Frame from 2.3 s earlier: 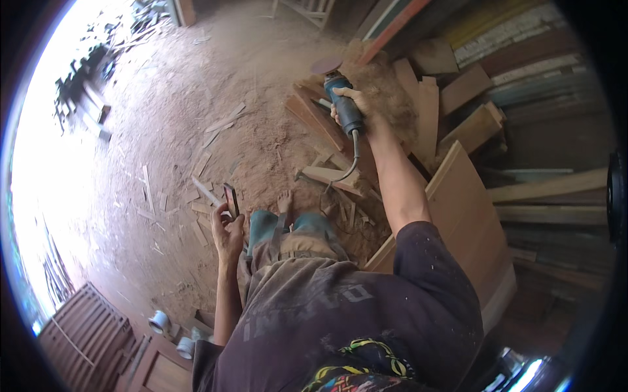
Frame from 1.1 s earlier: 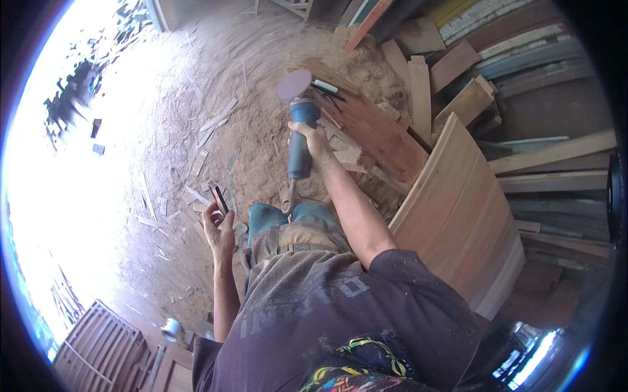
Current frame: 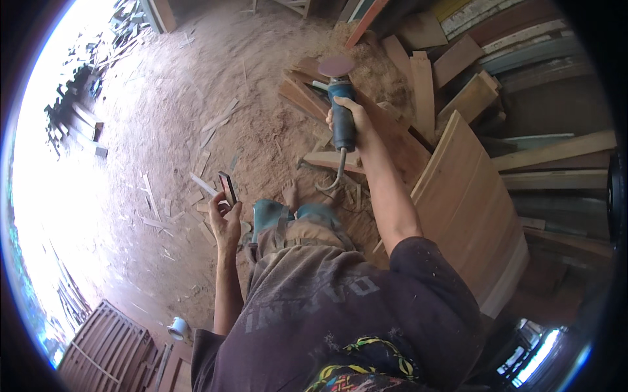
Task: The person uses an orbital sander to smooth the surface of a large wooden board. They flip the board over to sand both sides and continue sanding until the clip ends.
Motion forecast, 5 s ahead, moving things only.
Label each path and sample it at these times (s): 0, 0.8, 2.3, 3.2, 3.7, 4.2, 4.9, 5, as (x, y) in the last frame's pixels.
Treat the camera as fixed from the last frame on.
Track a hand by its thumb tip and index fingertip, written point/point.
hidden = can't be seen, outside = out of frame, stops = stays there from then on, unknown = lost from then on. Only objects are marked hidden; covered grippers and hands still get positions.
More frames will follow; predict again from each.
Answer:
teal corded disc sander: (341, 102) (341, 152) (391, 183) (422, 208) (431, 265) (468, 192) (493, 226) (495, 213)
metal try square with red handle: (217, 189) (242, 102) (337, 93) (334, 91) (335, 90) (341, 98) stops
left hand: (238, 205)/(225, 193) (253, 131)/(240, 108) (325, 128)/(336, 111) (320, 124)/(331, 107) (323, 123)/(335, 104) (374, 209)/(375, 191) (361, 229)/(352, 215) (361, 228)/(349, 217)
right hand: (337, 98)/(333, 109) (330, 158)/(335, 153) (389, 171)/(391, 175) (420, 202)/(414, 203) (436, 258)/(428, 258) (466, 188)/(458, 190) (494, 220)/(490, 223) (496, 207)/(491, 209)

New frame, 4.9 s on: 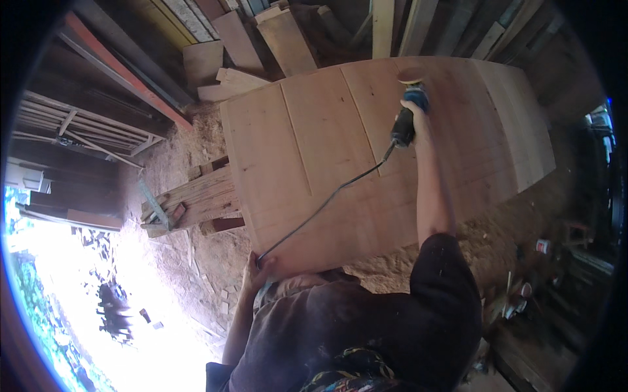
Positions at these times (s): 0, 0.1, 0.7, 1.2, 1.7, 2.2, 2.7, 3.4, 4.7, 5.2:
teal corded disc sander: (411, 106) (391, 94) (305, 198) (412, 268) (375, 264) (500, 192) (520, 188) (384, 200) (197, 204) (197, 206)
left hand: (272, 260)/(263, 253) (272, 259)/(263, 256) (276, 287)/(271, 277) (281, 287)/(275, 276) (265, 276)/(261, 267) (327, 241)/(323, 231) (356, 227)/(352, 217) (400, 226)/(377, 209) (225, 218)/(217, 218) (228, 221)/(216, 220)
right hand: (403, 101)/(405, 109) (381, 90)/(383, 98) (296, 198)/(299, 199) (408, 255)/(406, 254) (357, 247)/(356, 242) (504, 183)/(483, 187) (528, 187)/(512, 178) (377, 181)/(366, 178) (351, 219)/(359, 228) (350, 219)/(358, 229)

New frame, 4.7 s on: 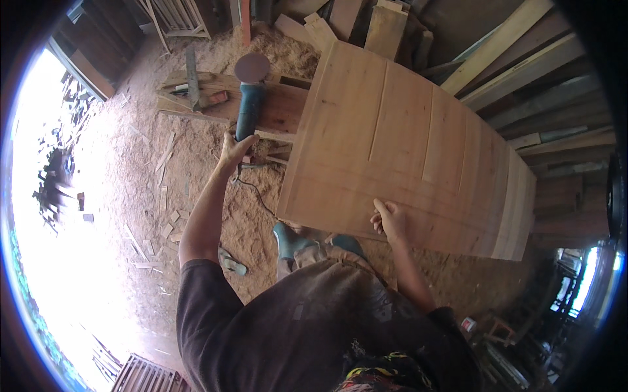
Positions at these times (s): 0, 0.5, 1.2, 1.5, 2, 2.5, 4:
large grooved wooden board: (437, 162) (437, 162) (437, 162) (437, 162) (444, 185) (438, 175) (436, 190)
left hand: (256, 135)/(240, 132) (259, 139)/(239, 133) (235, 203)/(222, 206) (313, 228)/(310, 223) (350, 207)/(345, 196) (389, 231)/(377, 225) (410, 257)/(400, 250)
right hand: (376, 200)/(378, 212) (375, 200)/(375, 212) (384, 215)/(381, 221) (434, 226)/(430, 230) (456, 250)/(450, 251) (461, 257)/(458, 258) (482, 136)/(481, 134)

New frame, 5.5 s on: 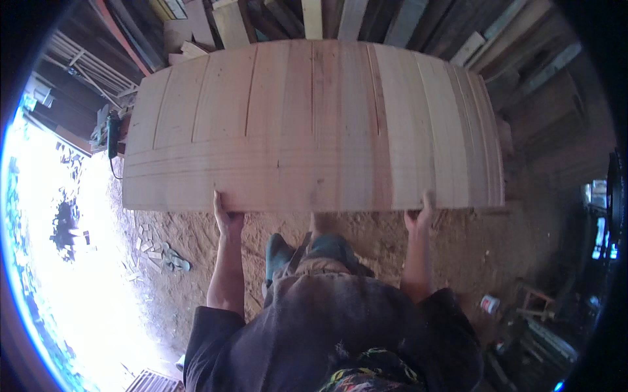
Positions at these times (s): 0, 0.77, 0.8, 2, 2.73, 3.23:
large grooved wooden board: (312, 127) (311, 188) (311, 188) (327, 214) (303, 209) (278, 187)
left hand: (213, 191)/(223, 184) (215, 258)/(225, 247) (215, 259)/(225, 249) (175, 265)/(181, 254) (171, 258)/(163, 240) (111, 201)/(109, 165)
right hand: (426, 190)/(424, 187) (420, 262)/(417, 254) (421, 262)/(417, 254) (454, 274)/(453, 260) (484, 261)/(488, 251) (555, 232)/(548, 218)

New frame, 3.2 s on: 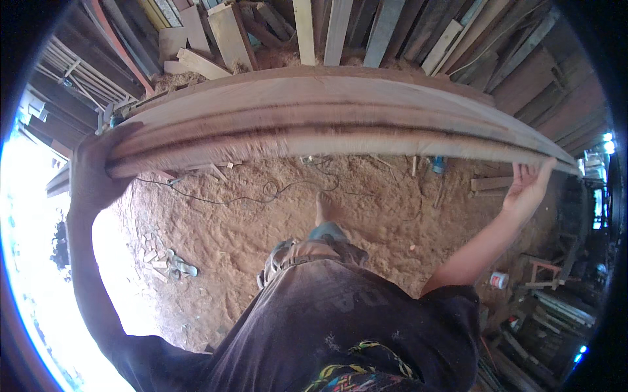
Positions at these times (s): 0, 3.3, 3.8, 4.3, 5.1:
large grooved wooden board: (319, 113) outside (273, 31) (295, 13) (322, 31)
left hand: (131, 165)/(135, 123) outside unknown

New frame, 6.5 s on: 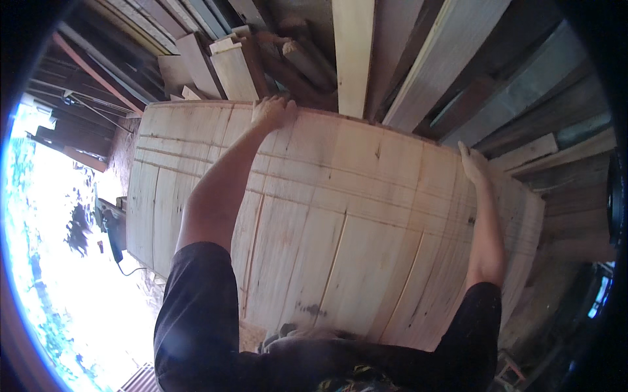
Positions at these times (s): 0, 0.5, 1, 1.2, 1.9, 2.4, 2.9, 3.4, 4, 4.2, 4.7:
large grooved wooden board: (339, 220) (332, 222) (319, 221) (315, 225) (284, 237) (284, 259) (277, 250) (304, 247) (354, 248) (355, 244) (408, 276)
left hand: (292, 104)/(286, 103) (287, 106)/(279, 110) (290, 109)/(283, 115) (273, 124)/(259, 113) (201, 288)/(212, 287) (206, 310)/(218, 307) (210, 308)/(222, 300) (206, 312)/(219, 301) (203, 300)/(214, 286) (216, 307)/(228, 291) (260, 315)/(268, 299)
right hand: (461, 142)/(464, 152) (457, 135)/(463, 146) (405, 120)/(414, 133) (393, 121)/(407, 131) (398, 120)/(414, 126) (409, 142)/(420, 140) (379, 134)/(396, 135) (374, 174)/(382, 159) (426, 344)/(436, 345) (458, 338)/(466, 339) (505, 302)/(499, 304)

